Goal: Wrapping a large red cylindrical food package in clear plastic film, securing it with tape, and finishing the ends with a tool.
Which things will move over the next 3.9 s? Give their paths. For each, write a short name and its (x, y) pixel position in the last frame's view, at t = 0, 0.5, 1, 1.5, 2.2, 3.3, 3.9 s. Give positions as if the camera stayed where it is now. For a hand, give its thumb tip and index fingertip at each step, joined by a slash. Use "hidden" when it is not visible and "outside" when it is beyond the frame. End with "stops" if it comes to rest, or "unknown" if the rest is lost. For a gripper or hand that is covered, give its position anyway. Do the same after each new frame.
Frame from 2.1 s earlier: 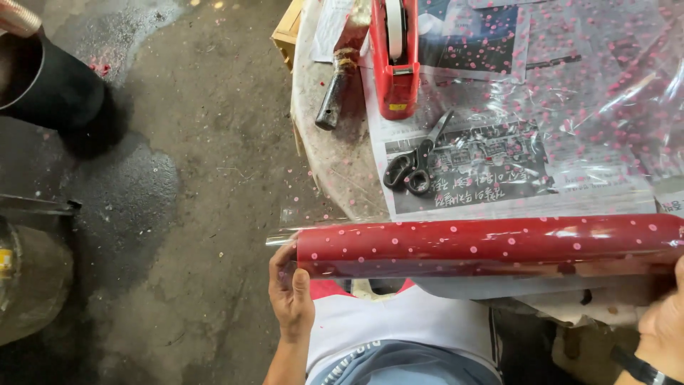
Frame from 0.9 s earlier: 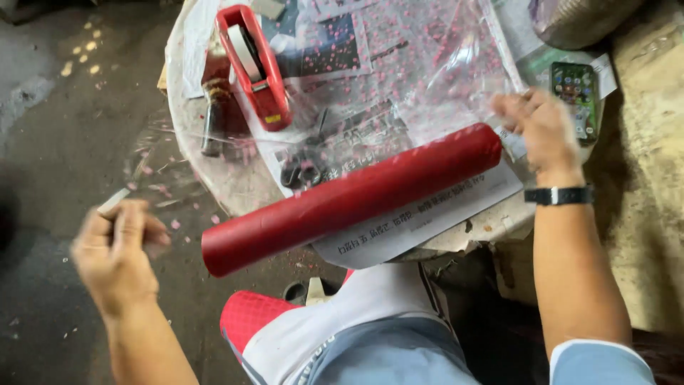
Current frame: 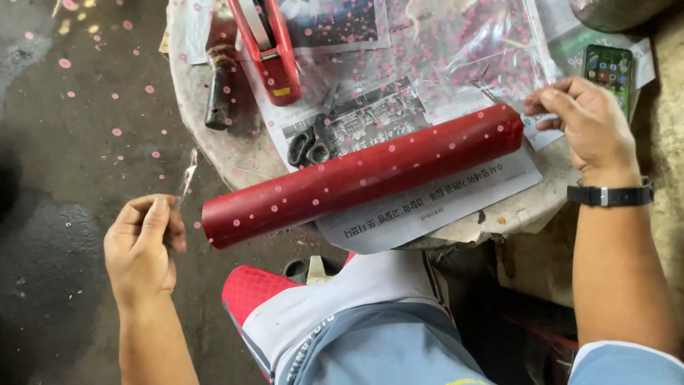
clear plastic film sheet with pink dots: (342, 123) (346, 162) (367, 167) (366, 167) (345, 181) (347, 167) (353, 172)
left hand: (161, 198)/(172, 202) (183, 229)/(191, 210) (206, 229)/(200, 238) (201, 238)/(207, 239) (200, 235)/(202, 239) (179, 254)/(170, 251) (346, 194)/(319, 162)
right hand: (542, 94)/(536, 99) (528, 121)/(529, 121) (536, 125)/(539, 120) (534, 119)/(538, 120) (526, 133)/(524, 135) (525, 130)/(528, 130) (525, 126)/(525, 126)

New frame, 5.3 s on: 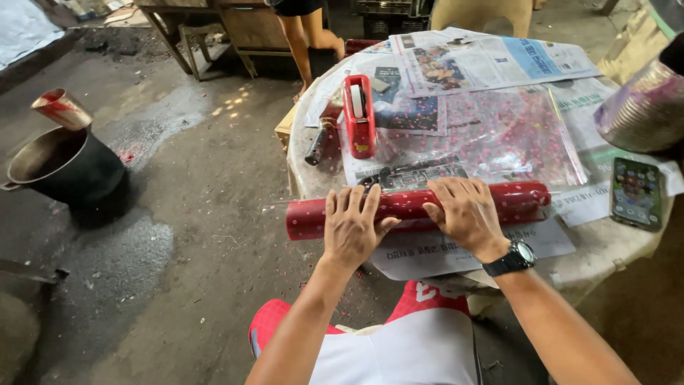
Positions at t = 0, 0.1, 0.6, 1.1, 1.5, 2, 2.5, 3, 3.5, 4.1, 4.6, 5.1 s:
large red cylindrical package: (417, 210) (417, 211) (417, 210) (421, 206) (429, 202) (423, 205) (420, 205) (422, 205) (422, 209) (421, 208) (418, 208) (415, 209)
clear plastic film sheet with pink dots: (410, 210) (410, 211) (411, 210) (415, 207) (423, 202) (416, 205) (414, 204) (415, 205) (415, 209) (414, 208) (411, 206) (408, 209)
piece of clear tape: hidden hidden hidden hidden hidden hidden hidden (366, 134) (372, 172) (413, 220) stops
left hand: (395, 219)/(374, 186) (380, 220)/(358, 188) (345, 227)/(318, 198) (312, 227)/(283, 205) (344, 209)/(320, 187) (344, 145)/(335, 141) (370, 113)/(356, 121) (373, 132)/(368, 139) (370, 163)/(374, 173) (410, 220)/(418, 225) (409, 222)/(419, 225) (417, 250)/(415, 246)
right hand: (422, 207)/(429, 184) (423, 208)/(430, 184) (425, 209)/(437, 186) (425, 204)/(436, 187) (430, 200)/(440, 186) (425, 203)/(441, 188) (425, 199)/(438, 184) (425, 199)/(437, 184) (426, 200)/(439, 191) stops

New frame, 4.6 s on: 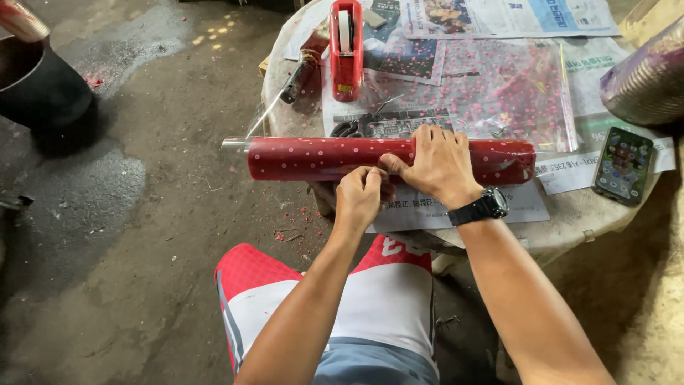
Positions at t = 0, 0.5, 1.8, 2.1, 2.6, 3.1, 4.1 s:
large red cylindrical package: (391, 159) (388, 160) (384, 155) (379, 156) (375, 163) (370, 167) (379, 155)
clear plastic film sheet with pink dots: (383, 156) (380, 159) (378, 155) (374, 155) (369, 163) (364, 166) (373, 153)
piece of clear tape: (382, 174) (381, 174) hidden hidden (384, 176) (368, 173) (368, 164)
left hand: (378, 173)/(389, 178) (381, 203)/(379, 199) (382, 184)/(381, 145) (372, 177)/(371, 134) (304, 192)/(311, 130) (287, 182)/(295, 122) (284, 167)/(267, 128)
right hand: (383, 155)/(419, 144) (381, 156)/(417, 143) (388, 141)/(414, 138) (388, 140)/(414, 133) (457, 197)/(458, 136) (456, 211)/(454, 150) (538, 174)/(569, 156)

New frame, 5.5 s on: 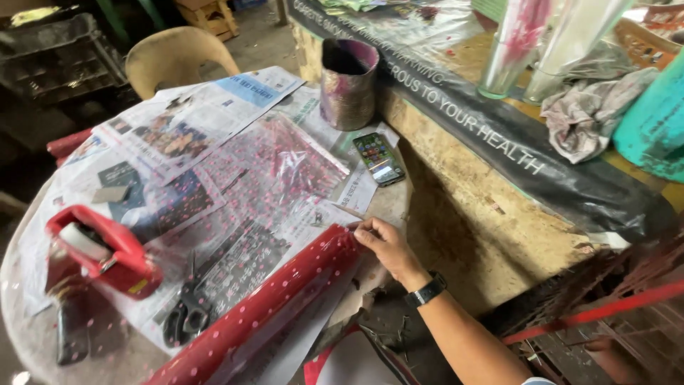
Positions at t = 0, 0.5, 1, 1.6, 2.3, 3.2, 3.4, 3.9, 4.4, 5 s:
large red cylindrical package: (256, 319) (252, 327) (259, 315) (237, 337) (232, 343) (217, 358) (225, 344) (227, 329) stops
clear plastic film sheet with pink dots: (256, 319) (249, 331) (256, 319) (229, 346) (225, 350) (212, 365) (221, 350) (220, 336) stops

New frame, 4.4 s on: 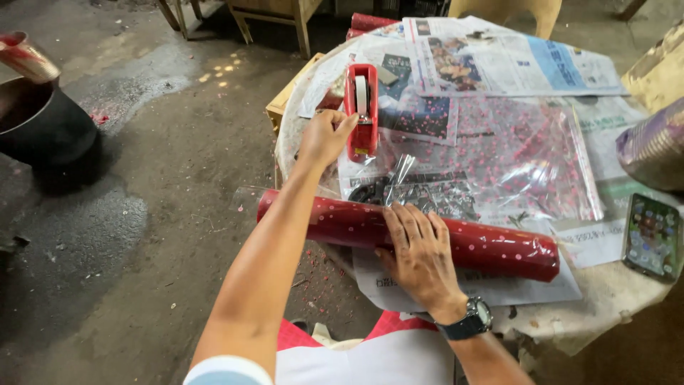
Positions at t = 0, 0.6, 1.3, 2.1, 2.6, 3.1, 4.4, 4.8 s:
piece of clear tape: hidden hidden (314, 135) (263, 221) hidden hidden (266, 227) (266, 231)
left hand: (359, 121)/(351, 131) (373, 111)/(371, 119) (311, 131)/(312, 138) (253, 214)/(269, 229) (258, 216)/(263, 235) (267, 216)/(273, 237) (262, 211)/(267, 234) (236, 217)/(250, 240)

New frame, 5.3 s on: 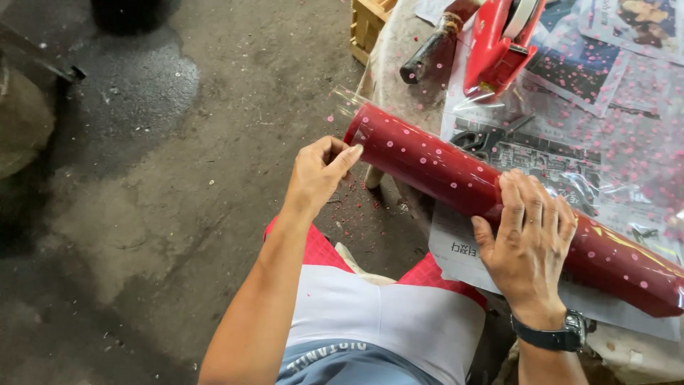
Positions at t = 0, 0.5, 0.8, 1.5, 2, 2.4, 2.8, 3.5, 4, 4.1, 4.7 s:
large red cylindrical package: (513, 206) (511, 206) (509, 204) (515, 208) (511, 204) (508, 210) (511, 209) (483, 203) (498, 207) stops
clear plastic film sheet with pink dots: (510, 204) (507, 203) (504, 201) (510, 205) (506, 202) (503, 208) (506, 207) (475, 200) (489, 202) stops
piece of clear tape: (359, 140) (360, 141) (356, 146) (358, 147) (357, 144) (352, 145) (351, 144) (347, 152) (366, 147) (365, 147) (352, 145)
left hand: (360, 148)/(351, 163) (351, 142)/(346, 163) (338, 125)/(326, 161) (342, 115)/(342, 127) (338, 113)/(342, 124) (335, 115)/(338, 124) (324, 122)/(334, 123) (331, 120)/(339, 132) (339, 117)/(332, 125) stops
right hand: (476, 215)/(505, 178) (475, 214)/(504, 177) (476, 214)/(505, 177) (478, 219)/(507, 179) (473, 218)/(506, 175) (402, 190)/(425, 136) (394, 183)/(395, 132) outside outside outside outside/(682, 303)

